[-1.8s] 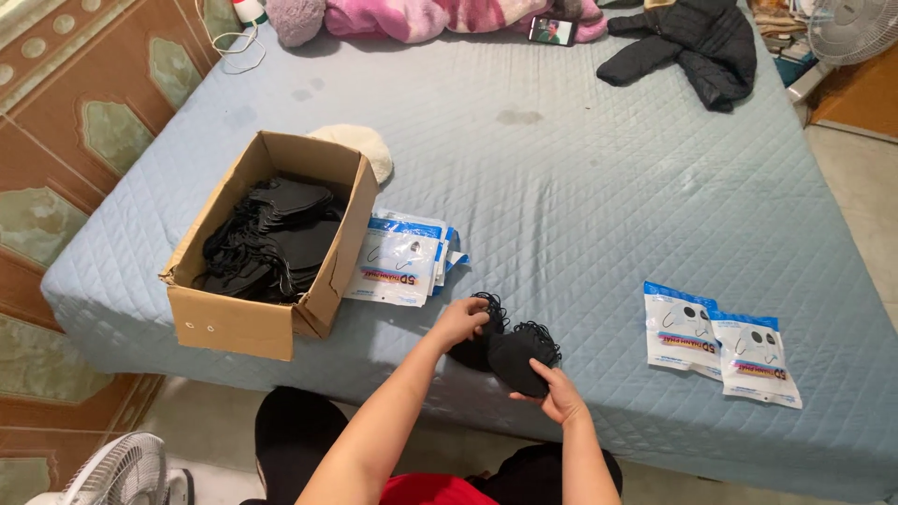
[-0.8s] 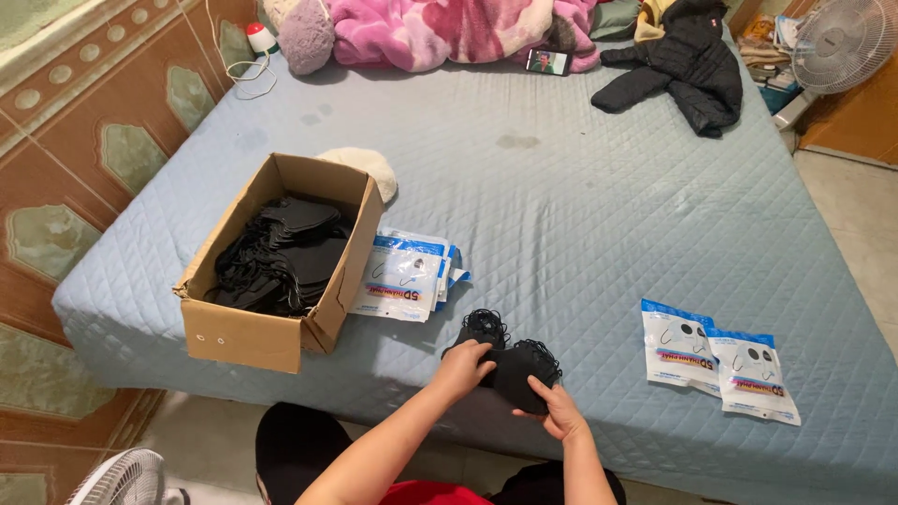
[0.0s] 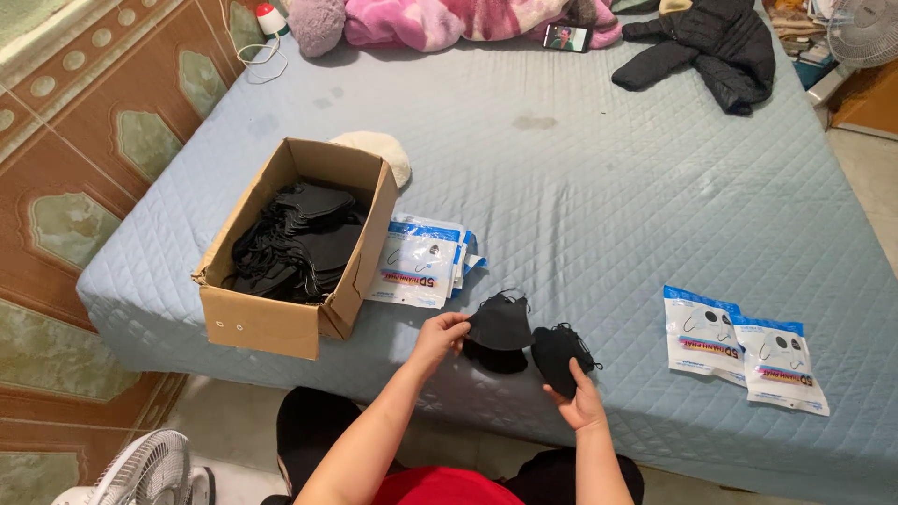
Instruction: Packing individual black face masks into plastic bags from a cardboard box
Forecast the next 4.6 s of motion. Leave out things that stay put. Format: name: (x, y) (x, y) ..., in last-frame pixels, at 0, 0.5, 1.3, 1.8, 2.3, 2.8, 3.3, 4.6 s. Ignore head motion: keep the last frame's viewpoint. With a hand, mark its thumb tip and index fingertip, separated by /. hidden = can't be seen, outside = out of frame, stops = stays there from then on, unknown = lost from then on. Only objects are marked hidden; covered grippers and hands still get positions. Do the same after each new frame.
bunch of black face masks: (560, 358) (554, 360) (544, 361) (547, 360) (545, 363) (540, 364) (557, 365) (552, 362)
left hand: (469, 324)/(471, 321) (461, 336)/(472, 329) (480, 372)/(471, 313) (491, 349)/(487, 320) (498, 344)/(494, 326) (509, 349)/(504, 341) (484, 327)/(480, 323) (467, 341)/(466, 326)
right hand: (572, 357)/(557, 352) (572, 359)/(553, 352) (555, 362)/(540, 359) (556, 365)/(544, 357) (551, 367)/(542, 362) (540, 371)/(533, 365) (564, 360)/(548, 356) (558, 362)/(545, 358)

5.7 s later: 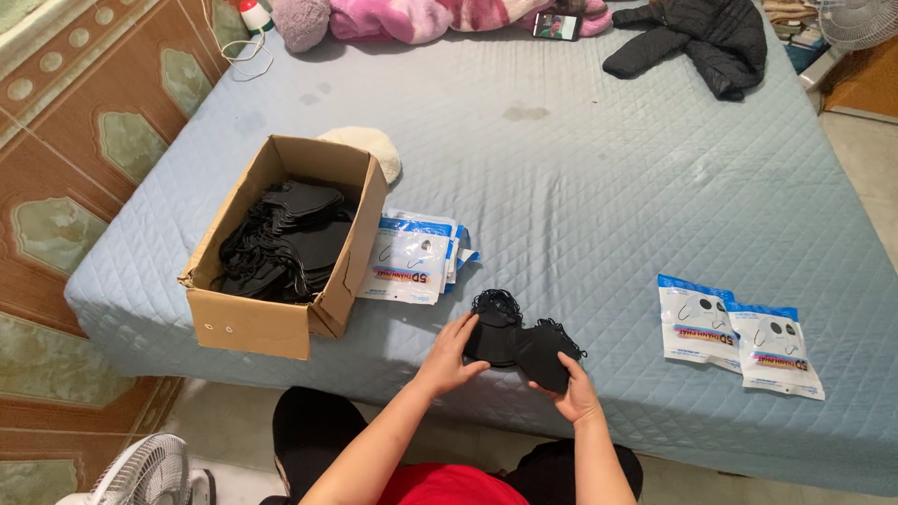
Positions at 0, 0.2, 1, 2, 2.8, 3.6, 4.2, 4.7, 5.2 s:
left hand: (486, 364)/(477, 315) (493, 348)/(488, 317) (490, 334)/(490, 334) (462, 337)/(462, 318) (483, 344)/(479, 316) (494, 338)/(493, 332) (459, 333)/(455, 328) (474, 356)/(462, 309) (480, 369)/(476, 319)

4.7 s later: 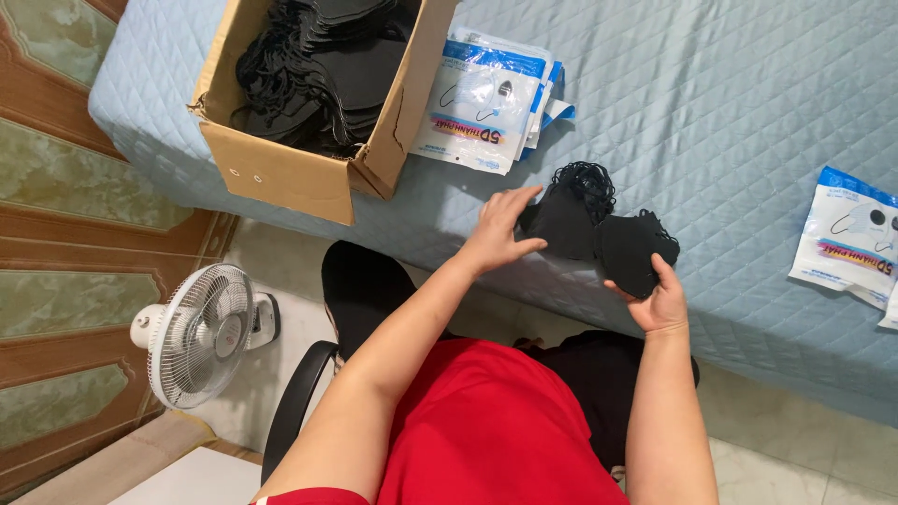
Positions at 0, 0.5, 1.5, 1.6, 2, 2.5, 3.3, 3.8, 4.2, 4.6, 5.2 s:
bunch of black face masks: (636, 252) (625, 256) (628, 257) (626, 258) (620, 261) (616, 261) (638, 258) (624, 262) stops
left hand: (543, 245)/(539, 187) (547, 259)/(553, 201) (557, 238)/(553, 195) (563, 233)/(566, 199) (583, 251)/(584, 223) (579, 247)/(583, 240) (533, 217)/(537, 206) (547, 261)/(550, 195) (546, 256)/(551, 202) (543, 256)/(553, 209) (552, 234)/(550, 196)
right hand: (657, 251)/(636, 246) (640, 255)/(623, 250) (645, 258)/(633, 251) (639, 260)/(631, 252) (628, 262)/(626, 257) (620, 258)/(620, 250) (655, 253)/(641, 255) (641, 254)/(627, 252) stops

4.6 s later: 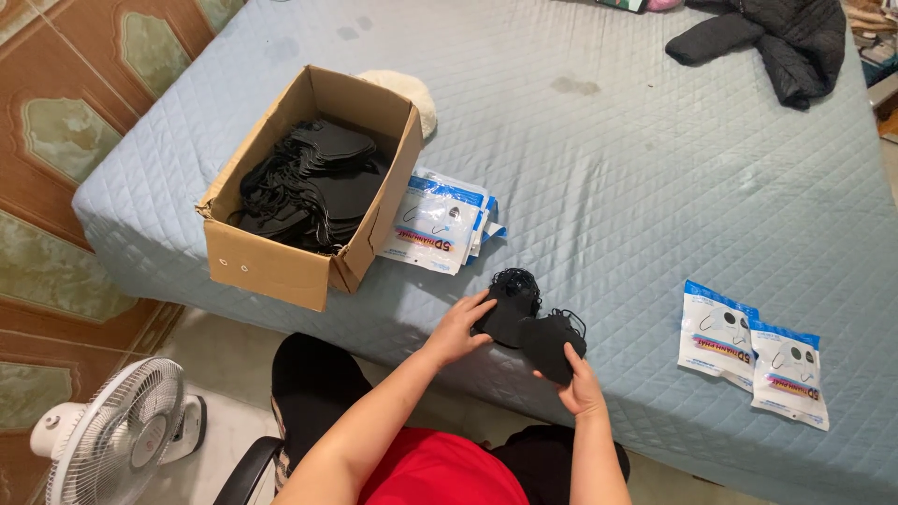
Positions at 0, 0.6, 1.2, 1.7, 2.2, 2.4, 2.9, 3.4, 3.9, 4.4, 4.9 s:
bunch of black face masks: (551, 345) (554, 344) (549, 345) (546, 348) (570, 341) (564, 341) (559, 343) (559, 343) (560, 342) (552, 346) (552, 348)
left hand: (489, 341)/(496, 301) (496, 320)/(493, 289) (525, 334)/(524, 311) (508, 324)/(511, 318) (481, 299)/(481, 292) (475, 302)/(477, 292) (477, 307)/(481, 295) (478, 308)/(480, 295) (478, 313)/(477, 292) (523, 337)/(522, 312) (522, 341)/(526, 332)
right hand: (565, 342)/(554, 339) (566, 344)/(557, 339) (555, 346)/(551, 344) (561, 340)/(552, 345) (589, 338)/(575, 337) (585, 338)/(571, 336) (576, 342)/(563, 338) (575, 343)/(561, 337) (578, 342)/(565, 338) (564, 344)/(556, 346) (560, 343)/(555, 347)

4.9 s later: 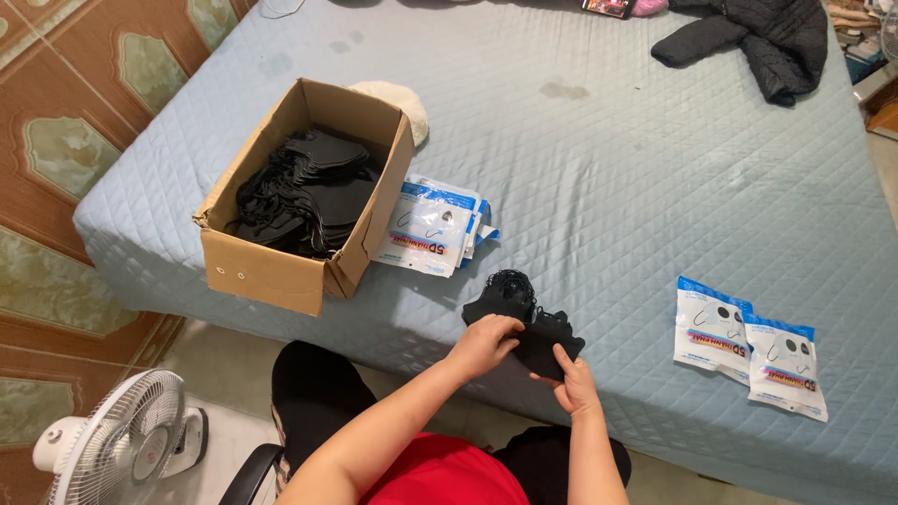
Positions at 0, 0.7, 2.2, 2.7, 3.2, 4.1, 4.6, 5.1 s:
bunch of black face masks: (547, 346) (566, 340) (544, 344) (550, 353) (560, 344) (553, 347) (528, 347) hidden
left hand: (517, 341)/(521, 331) (473, 308)/(477, 296) (518, 332)/(519, 319) (504, 320)/(507, 313) (470, 311)/(473, 301) (481, 310)/(483, 300) (506, 338)/(511, 327) (487, 313)/(474, 284)
right hand: (556, 342)/(551, 346) (583, 338)/(569, 335) (556, 342)/(551, 344) (567, 338)/(552, 340) (582, 339)/(565, 339) (570, 340)/(558, 338) (541, 337)/(533, 339) (510, 331)/(536, 315)

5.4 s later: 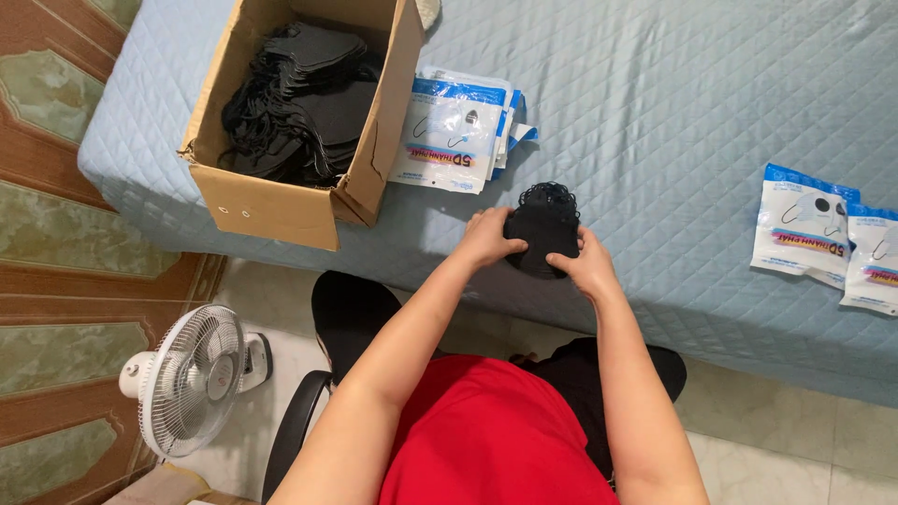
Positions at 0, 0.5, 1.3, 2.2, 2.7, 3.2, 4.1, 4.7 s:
stack of black face masks: (542, 234) (546, 238) (516, 292) (415, 283) (385, 297) (472, 296) (486, 322) (481, 320)
white and blue plastic mask bag: (448, 135) (448, 135) (448, 135) (448, 135) (450, 132) (526, 212) (536, 259) (532, 263)
left hand: (527, 246)/(512, 214) (523, 256)/(521, 214) (520, 283)/(522, 228) (430, 287)/(433, 264) (394, 296)/(398, 280) (471, 299)/(477, 277) (478, 315)/(495, 254) (482, 309)/(494, 261)
right hand: (544, 260)/(572, 230) (564, 255)/(574, 231) (527, 292)/(525, 278) (474, 218)/(475, 200) (449, 172)/(453, 174) (532, 250)/(528, 244) (541, 286)/(534, 285) (518, 295)/(520, 274)

